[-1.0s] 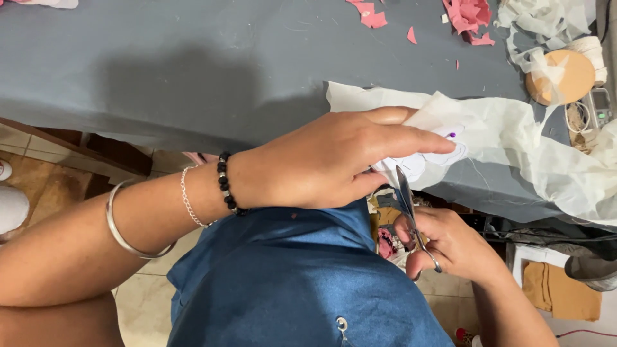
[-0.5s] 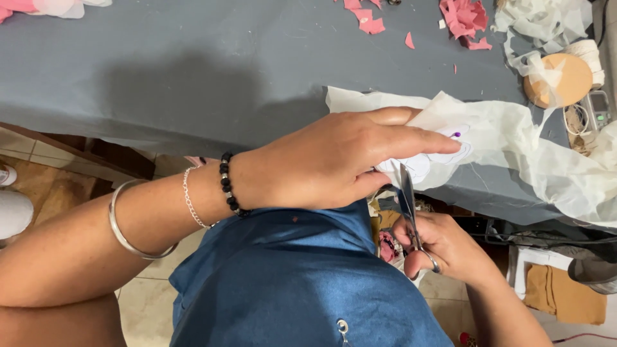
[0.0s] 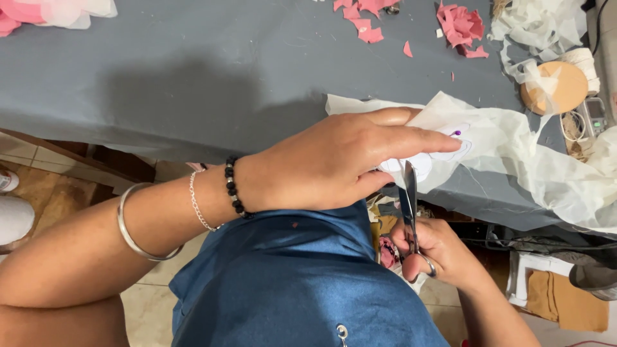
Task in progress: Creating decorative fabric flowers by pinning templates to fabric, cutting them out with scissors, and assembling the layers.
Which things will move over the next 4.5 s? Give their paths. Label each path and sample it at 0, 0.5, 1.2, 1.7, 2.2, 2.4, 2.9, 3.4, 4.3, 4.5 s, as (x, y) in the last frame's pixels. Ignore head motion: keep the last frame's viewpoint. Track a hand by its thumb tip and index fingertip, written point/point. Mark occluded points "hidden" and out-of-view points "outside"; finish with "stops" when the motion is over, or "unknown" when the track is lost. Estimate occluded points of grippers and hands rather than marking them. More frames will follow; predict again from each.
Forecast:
metal scissors: (410, 218) (412, 214) (409, 210) (407, 210) (407, 210) (406, 208) (400, 206) (513, 197) outside outside
sheer white fabric piece with pinned flower template: (439, 142) (444, 133) (446, 125) (450, 130) (453, 131) (453, 128) (446, 124) (439, 66) outside outside
left hand: (375, 172)/(454, 145) (387, 167)/(461, 135) (394, 163)/(464, 120) (390, 163)/(467, 131) (384, 163)/(470, 132) (384, 161)/(468, 129) (381, 158)/(462, 123) (375, 139)/(447, 71) outside outside
right hand: (415, 270)/(411, 250) (415, 268)/(410, 253) (406, 261)/(402, 248) (411, 265)/(399, 247) (408, 258)/(399, 245) (396, 251)/(398, 244) (399, 252)/(395, 242) (508, 258)/(450, 225) outside outside

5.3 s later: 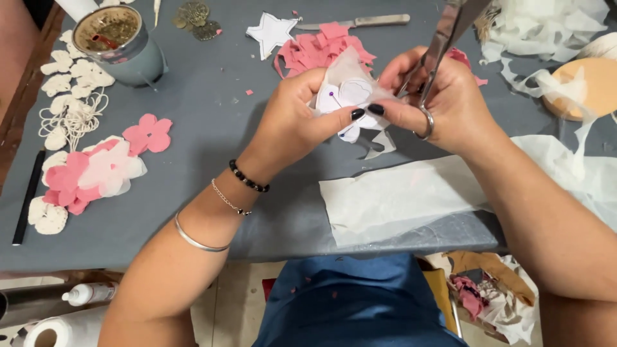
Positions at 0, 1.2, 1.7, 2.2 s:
metal scissors: (434, 56) (337, 102) (340, 98) (344, 94)
sheer white fabric piece with pinned flower template: (349, 96) (286, 52) (289, 64) (279, 60)
left hand: (354, 112)/(350, 97) (302, 46)/(278, 32) (301, 55)/(281, 45) (298, 51)/(273, 38)
right hand: (378, 105)/(388, 81) (335, 160)/(340, 160) (339, 157)/(337, 154) (340, 156)/(349, 153)

